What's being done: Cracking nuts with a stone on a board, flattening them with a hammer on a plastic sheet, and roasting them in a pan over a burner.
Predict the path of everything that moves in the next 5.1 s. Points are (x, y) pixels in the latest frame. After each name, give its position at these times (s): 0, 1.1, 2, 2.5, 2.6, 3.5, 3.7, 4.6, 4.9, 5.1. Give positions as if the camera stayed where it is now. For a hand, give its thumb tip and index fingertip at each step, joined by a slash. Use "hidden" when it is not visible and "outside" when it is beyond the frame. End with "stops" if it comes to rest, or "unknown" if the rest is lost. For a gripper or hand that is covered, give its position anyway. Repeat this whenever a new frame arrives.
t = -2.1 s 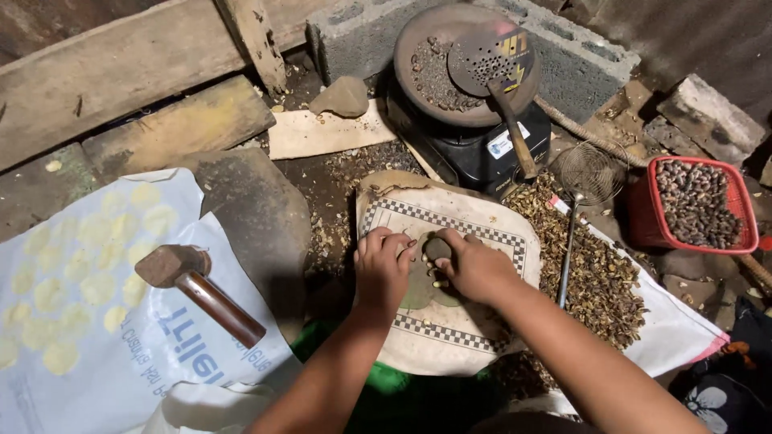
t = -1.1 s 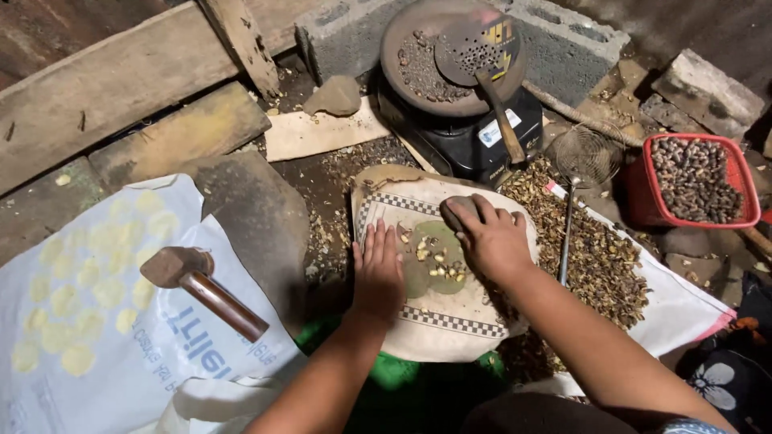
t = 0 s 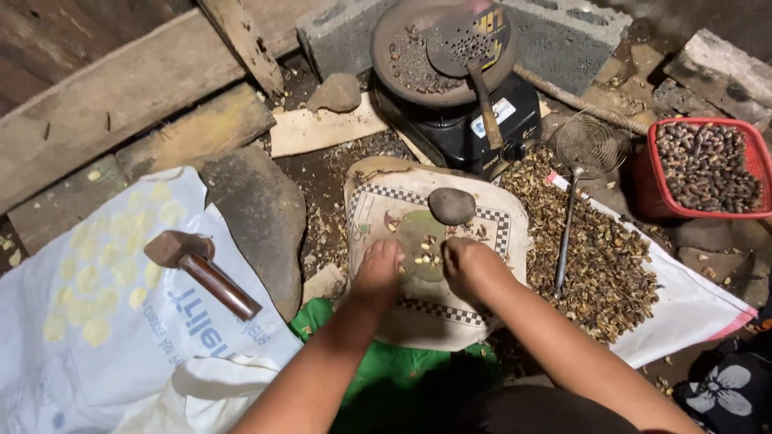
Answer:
handful of pale nut kernels: (427, 254) (426, 252) (386, 251) (385, 230) (388, 229) (426, 274) (426, 278) (290, 234) outside (102, 293)
left hand: (402, 260)/(399, 249) (429, 261)/(417, 254) (391, 249)/(392, 240) (384, 229)/(388, 227) (389, 228)/(394, 223) (417, 255)/(435, 264) (420, 253)/(444, 254) (292, 218)/(308, 210) outside/(0, 261) (78, 278)/(94, 281)
right hand: (449, 266)/(449, 263) (461, 260)/(457, 257) (462, 252)/(464, 250) (410, 255)/(407, 247) (419, 254)/(420, 252) (435, 275)/(425, 261) (461, 258)/(452, 254) (456, 243)/(467, 228) (255, 293)/(264, 271) (212, 287)/(228, 258)

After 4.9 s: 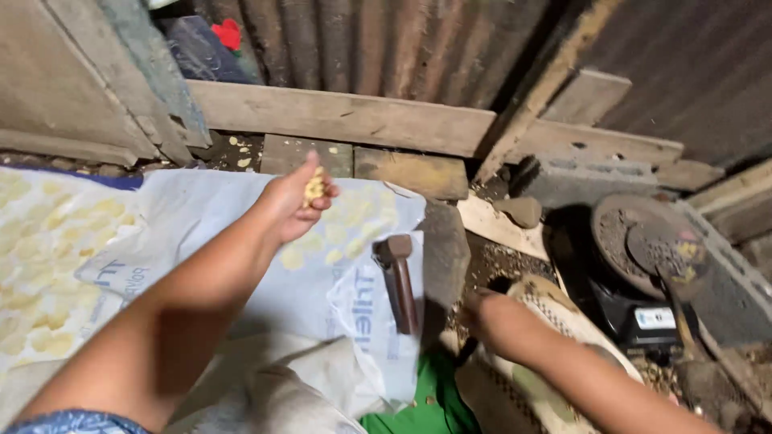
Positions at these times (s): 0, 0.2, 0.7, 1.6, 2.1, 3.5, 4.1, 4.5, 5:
short hammer with brown handle: (399, 277) (401, 261) (445, 274) (420, 250) (449, 234) (419, 236) (401, 230) (390, 235) (394, 247)
handful of pale nut kernels: (314, 188) (302, 228) hidden hidden (301, 229) stops
left hand: (316, 161)/(331, 185) (302, 210)/(308, 219) (383, 249)/(387, 248) (332, 237)/(335, 230) (395, 249)/(397, 238) (363, 242)/(374, 236) (324, 229)/(324, 219) (338, 235)/(338, 232) (350, 243)/(349, 224)
right hand: (463, 323)/(472, 310) (389, 284)/(409, 271) (433, 288)/(447, 291) (412, 256)/(434, 249) (436, 243)/(449, 244) (412, 243)/(430, 242) (393, 245)/(413, 243) (386, 247)/(405, 246) (385, 256)/(406, 255)

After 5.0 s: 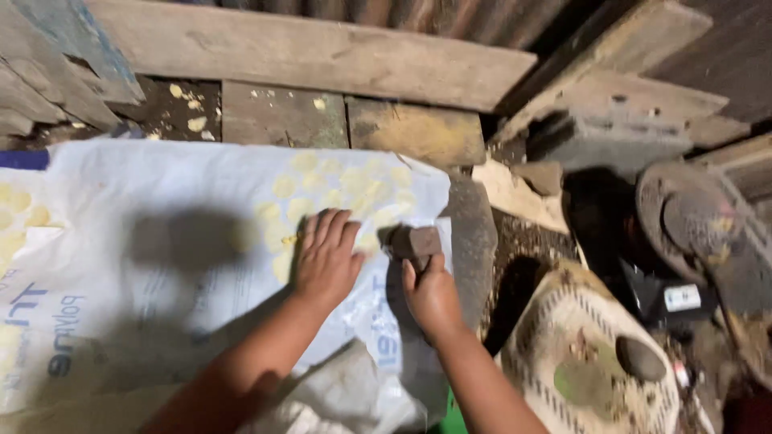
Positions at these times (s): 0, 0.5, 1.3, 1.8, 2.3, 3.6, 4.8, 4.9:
short hammer with brown handle: (420, 253) (416, 247) (424, 256) (401, 272) (399, 278) (395, 264) (393, 257) (377, 277)
left hand: (362, 249)/(360, 224) (331, 245)/(314, 214) (355, 260)/(356, 255) (335, 250)/(340, 239) (316, 251)/(314, 247) (270, 246)/(274, 236) (285, 242)/(290, 234) (285, 250)/(290, 241)
right hand: (408, 264)/(431, 259) (407, 254)/(432, 249) (415, 262)/(436, 257) (394, 285)/(413, 274) (394, 282)/(416, 278) (389, 279)/(414, 273) (376, 280)/(400, 272) (370, 288)/(395, 278)

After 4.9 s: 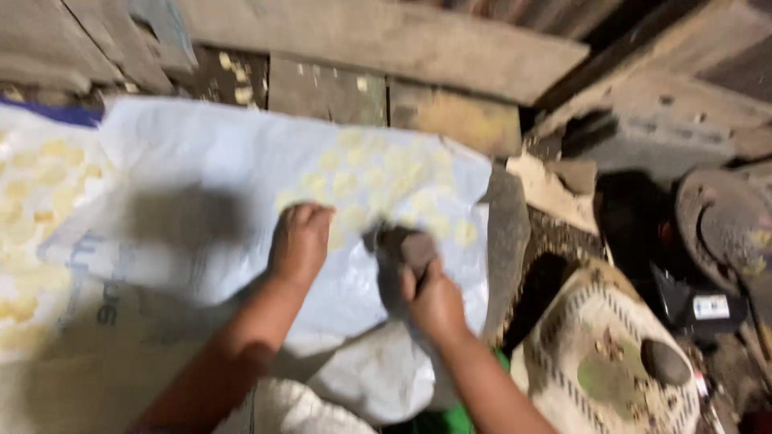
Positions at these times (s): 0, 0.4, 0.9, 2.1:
short hammer with brown handle: (414, 258) (494, 253) (415, 257) (437, 235)
left hand: (327, 225)/(332, 217) (388, 254)/(390, 235) (347, 258)/(344, 228) (345, 254)/(343, 218)
right hand: (407, 268)/(430, 260) (462, 269)/(470, 260) (408, 267)/(431, 263) (415, 253)/(439, 252)

